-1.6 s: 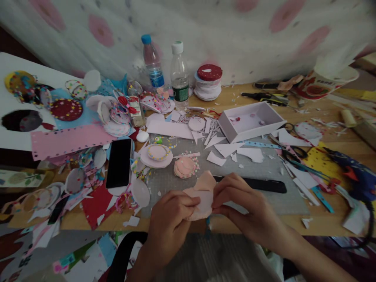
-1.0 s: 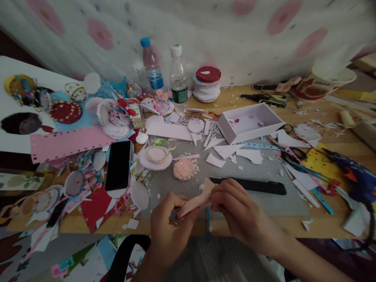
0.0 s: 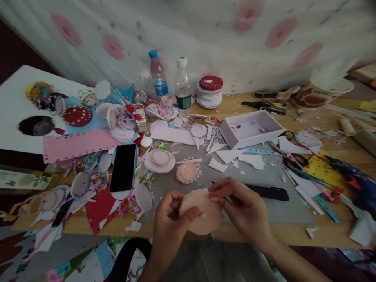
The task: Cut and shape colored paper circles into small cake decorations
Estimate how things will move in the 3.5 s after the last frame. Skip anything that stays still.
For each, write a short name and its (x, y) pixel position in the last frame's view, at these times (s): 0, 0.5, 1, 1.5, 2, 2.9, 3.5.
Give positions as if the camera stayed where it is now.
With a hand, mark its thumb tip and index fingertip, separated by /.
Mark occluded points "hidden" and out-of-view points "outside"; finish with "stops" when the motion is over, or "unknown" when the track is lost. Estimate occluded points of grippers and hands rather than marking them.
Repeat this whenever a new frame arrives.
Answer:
peach paper circle: (201, 211) (193, 199) (193, 203) (192, 203) (185, 200) (182, 207) (185, 209)
black utility knife: (258, 191) (258, 191) (258, 191) (258, 191) (258, 191) (248, 209) (205, 230)
small peach paper scrap: hidden hidden hidden (199, 200) (199, 233) (202, 211) (202, 211)
left hand: (198, 210)/(185, 203) (197, 208)/(186, 215) (196, 207)/(190, 215) (180, 195)/(182, 201) (168, 189)/(169, 196) (171, 196)/(175, 190) (173, 215)/(180, 194)
right hand: (213, 193)/(214, 201) (206, 198)/(202, 195) (209, 198)/(204, 207) (206, 206)/(202, 204) (215, 230)/(201, 237) (251, 219)/(242, 208) (213, 250)/(202, 238)

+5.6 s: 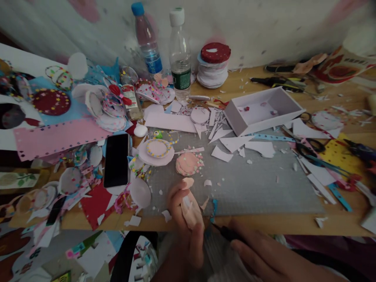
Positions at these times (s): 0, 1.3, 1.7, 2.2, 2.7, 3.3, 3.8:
peach paper circle: (191, 210) (192, 210) (194, 210) (190, 207) (193, 210) (197, 202) (192, 203)
black utility knife: (229, 234) (228, 234) (228, 231) (226, 221) (252, 202) (229, 216) (242, 184)
left hand: (194, 220)/(186, 192) (203, 225)/(177, 198) (203, 223)/(182, 202) (203, 221)/(176, 192) (196, 224)/(179, 186) (201, 221)/(193, 191) (203, 224)/(183, 197)
right hand: (234, 245)/(215, 229) (234, 247)/(224, 239) (235, 244)/(225, 236) (231, 229)/(221, 224) (247, 207)/(234, 190) (224, 220)/(224, 219) (233, 187)/(238, 188)

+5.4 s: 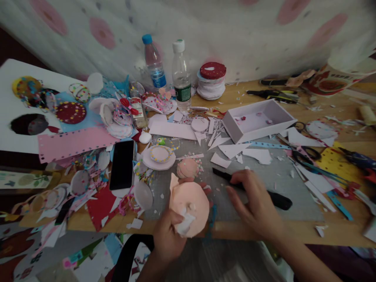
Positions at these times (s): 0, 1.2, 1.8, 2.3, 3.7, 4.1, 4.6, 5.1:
peach paper circle: (189, 208) (177, 205) (182, 205) (175, 202) (173, 199) (178, 205) (179, 205) (187, 205)
black utility knife: (253, 190) (202, 234) (207, 236) (196, 222) (195, 209) (201, 214) (201, 218) (209, 213)
left hand: (181, 210)/(182, 207) (161, 197)/(170, 191) (173, 199)/(175, 193) (160, 193)/(165, 188) (159, 186)/(164, 182) (165, 186)/(171, 182) (160, 193)/(165, 186) (172, 189)/(175, 185)
right hand: (228, 188)/(228, 187) (206, 245)/(199, 236) (210, 246)/(203, 235) (201, 231)/(196, 223) (198, 216)/(198, 213) (203, 222)/(203, 216) (206, 228)/(202, 222) (212, 220)/(211, 215)

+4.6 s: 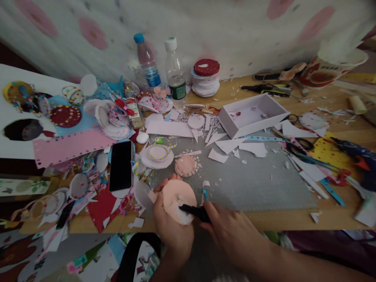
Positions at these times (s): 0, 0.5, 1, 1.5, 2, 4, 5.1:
peach paper circle: (179, 201) (186, 200) (189, 205) (185, 197) (178, 197) (187, 199) (173, 193)
black utility knife: (201, 213) (209, 207) (211, 209) (208, 208) (212, 217) (208, 209) (240, 180)
left hand: (160, 190)/(164, 183) (171, 186)/(174, 182) (177, 186)/(179, 182) (169, 189)/(170, 182) (195, 203)/(180, 183) (174, 184)/(184, 177) (158, 175)/(171, 170)
right hand: (206, 222)/(202, 216) (212, 214)/(210, 210) (211, 216)/(214, 206) (211, 217)/(207, 210) (214, 223)/(207, 226) (212, 216)/(211, 212) (234, 185)/(239, 181)

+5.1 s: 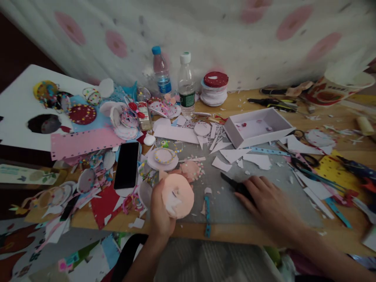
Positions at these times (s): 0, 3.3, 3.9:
peach paper circle: (177, 196) (199, 208) (207, 208)
black utility knife: (243, 190) (259, 204) (259, 204)
right hand: (237, 195)/(242, 192) (206, 221)/(207, 221) (216, 215)/(214, 219)

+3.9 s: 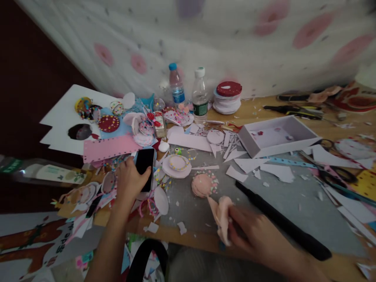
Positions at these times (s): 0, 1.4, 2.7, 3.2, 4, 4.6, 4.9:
peach paper circle: (222, 218) (217, 245) (230, 233) (202, 215) (201, 212) (205, 214) (201, 211)
black utility knife: (282, 222) (282, 222) (282, 222) (269, 209) (224, 249) (225, 253) (217, 241)
left hand: (148, 167)/(135, 157) (232, 272)/(225, 223) (227, 221)/(238, 209) (199, 203)/(207, 192) (193, 213)/(195, 196) (199, 218)/(198, 200) (189, 207)/(191, 196)
right hand: (232, 226)/(230, 230) (220, 255)/(216, 253) (247, 246)/(250, 256) (266, 209)/(267, 195) (228, 254)/(212, 237) (229, 258)/(217, 255) (223, 249)/(215, 238)

